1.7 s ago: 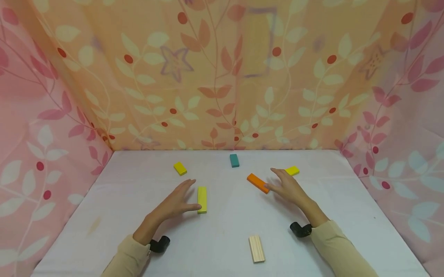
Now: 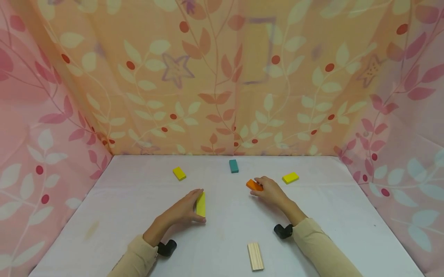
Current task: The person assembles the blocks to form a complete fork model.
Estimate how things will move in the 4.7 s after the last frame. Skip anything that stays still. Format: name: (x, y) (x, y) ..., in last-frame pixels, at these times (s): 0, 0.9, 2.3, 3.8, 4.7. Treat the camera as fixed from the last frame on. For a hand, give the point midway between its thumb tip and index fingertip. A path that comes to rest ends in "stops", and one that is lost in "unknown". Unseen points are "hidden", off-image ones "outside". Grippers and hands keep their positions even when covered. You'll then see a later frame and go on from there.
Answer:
long yellow block: (201, 205) (201, 205) (203, 203) (231, 204) (236, 206)
left hand: (204, 206) (204, 207) (206, 205) (235, 206) (240, 209)

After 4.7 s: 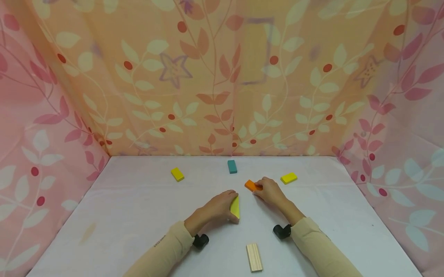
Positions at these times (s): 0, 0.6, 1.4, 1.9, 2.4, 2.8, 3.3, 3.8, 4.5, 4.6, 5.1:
long orange block: (256, 190) (256, 190) (256, 190) (256, 190) (256, 190) (256, 190) (257, 190) (256, 190) (248, 186) (247, 186) (240, 184)
right hand: (253, 190) (253, 190) (253, 191) (253, 191) (253, 190) (253, 191) (257, 193) (258, 193) (249, 188) (248, 188) (240, 187)

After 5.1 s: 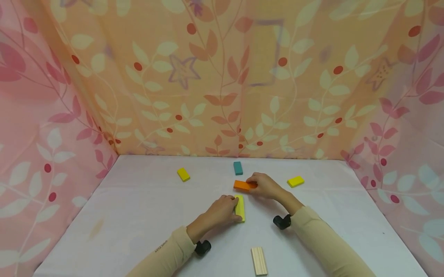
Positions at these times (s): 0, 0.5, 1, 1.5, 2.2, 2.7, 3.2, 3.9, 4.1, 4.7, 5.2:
right hand: (246, 189) (240, 191) (239, 193) (239, 194) (240, 194) (246, 196) (249, 207) (253, 230) (253, 238) (255, 263) (255, 265)

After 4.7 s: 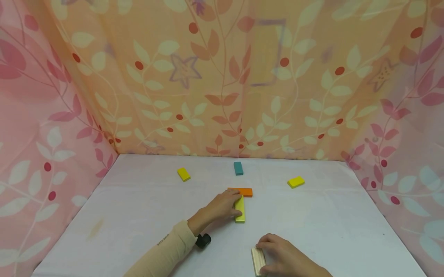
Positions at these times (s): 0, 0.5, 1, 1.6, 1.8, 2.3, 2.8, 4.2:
plain wooden block: (259, 261) (259, 261) (259, 262) (259, 259) (258, 251) (255, 237) (248, 232) (242, 230)
right hand: (255, 263) (255, 266) (254, 267) (254, 264) (255, 257) (252, 242) (245, 236) (240, 237)

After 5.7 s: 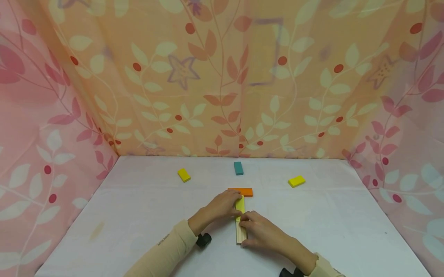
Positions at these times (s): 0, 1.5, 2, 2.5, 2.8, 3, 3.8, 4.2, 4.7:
right hand: (240, 238) (245, 236) (244, 235) (243, 235) (247, 234) (249, 233) (261, 213) (266, 202) (275, 190)

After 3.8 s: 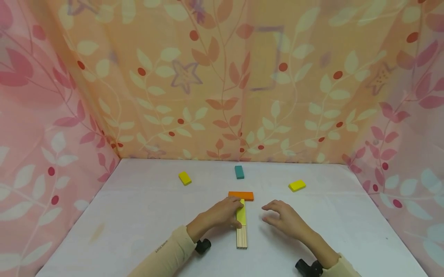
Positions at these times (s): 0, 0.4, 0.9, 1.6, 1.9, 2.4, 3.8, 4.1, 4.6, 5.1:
right hand: (262, 216) (267, 205) (275, 194) (286, 185) (290, 184) (295, 183) (294, 187) stops

